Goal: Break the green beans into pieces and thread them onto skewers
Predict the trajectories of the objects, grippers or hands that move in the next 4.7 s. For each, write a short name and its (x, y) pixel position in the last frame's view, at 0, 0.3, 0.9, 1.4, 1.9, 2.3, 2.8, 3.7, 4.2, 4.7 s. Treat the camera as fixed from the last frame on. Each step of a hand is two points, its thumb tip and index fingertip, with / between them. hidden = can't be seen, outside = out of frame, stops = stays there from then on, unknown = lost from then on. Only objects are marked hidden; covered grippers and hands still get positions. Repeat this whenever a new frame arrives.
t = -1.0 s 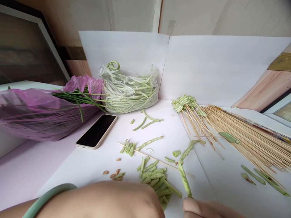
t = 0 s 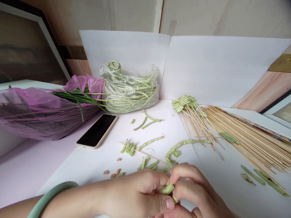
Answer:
long green bean: (171, 153) (176, 152) (198, 161) (197, 156) (195, 152) (195, 156) (222, 178) (232, 190) (239, 197) (172, 188)
left hand: (192, 201)/(168, 211) (184, 196)/(170, 208) outside unknown
right hand: (167, 199)/(172, 201) (171, 203)/(172, 184) unknown

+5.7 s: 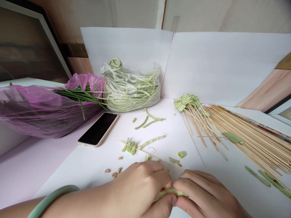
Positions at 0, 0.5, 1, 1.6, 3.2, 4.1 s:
long green bean: (177, 193) (182, 190) (186, 188) (185, 181) hidden (183, 194)
left hand: (174, 200)/(165, 203) outside outside/(159, 217) (166, 192)/(161, 188) unknown

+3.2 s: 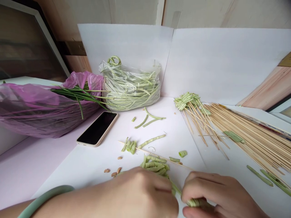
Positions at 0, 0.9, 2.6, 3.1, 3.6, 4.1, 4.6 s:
long green bean: hidden (184, 194) hidden hidden (183, 196) (188, 177) (181, 180)

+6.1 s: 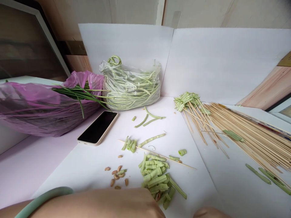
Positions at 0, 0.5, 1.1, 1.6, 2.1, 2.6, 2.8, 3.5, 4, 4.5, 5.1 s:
long green bean: (182, 187) (191, 188) (178, 175) (180, 185) (179, 188) (178, 191) (177, 192) (176, 196) hidden hidden hidden
pale green bean: (151, 139) (151, 139) (151, 139) (151, 139) (151, 139) (151, 139) (151, 139) (151, 139) (145, 143) (157, 138) (167, 164)

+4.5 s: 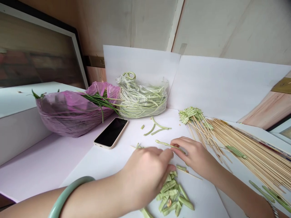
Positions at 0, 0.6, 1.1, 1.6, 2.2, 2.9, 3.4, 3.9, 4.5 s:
pale green bean: (170, 145) (183, 164) (185, 166) (187, 169) (186, 173) (189, 175) (190, 176) (187, 171) hidden
left hand: (169, 165)/(170, 164) (164, 162)/(162, 172) outside (176, 185)/(168, 183) (178, 179)/(171, 185) outside/(167, 213) (170, 178)/(170, 186) (172, 175)/(171, 182) (167, 171)/(161, 181)
right hand: (174, 146)/(172, 150) (177, 164)/(176, 171) unknown

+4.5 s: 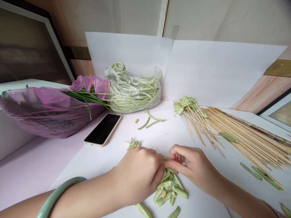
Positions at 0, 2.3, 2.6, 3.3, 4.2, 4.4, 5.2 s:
short thin green bean: (155, 122) hidden (182, 162) (180, 166) (172, 180) (178, 178) (196, 171)
left hand: (160, 164)/(155, 175) (176, 177)/(166, 180) (164, 168)/(166, 172) (171, 163)/(178, 169) (177, 187)/(173, 199) unknown

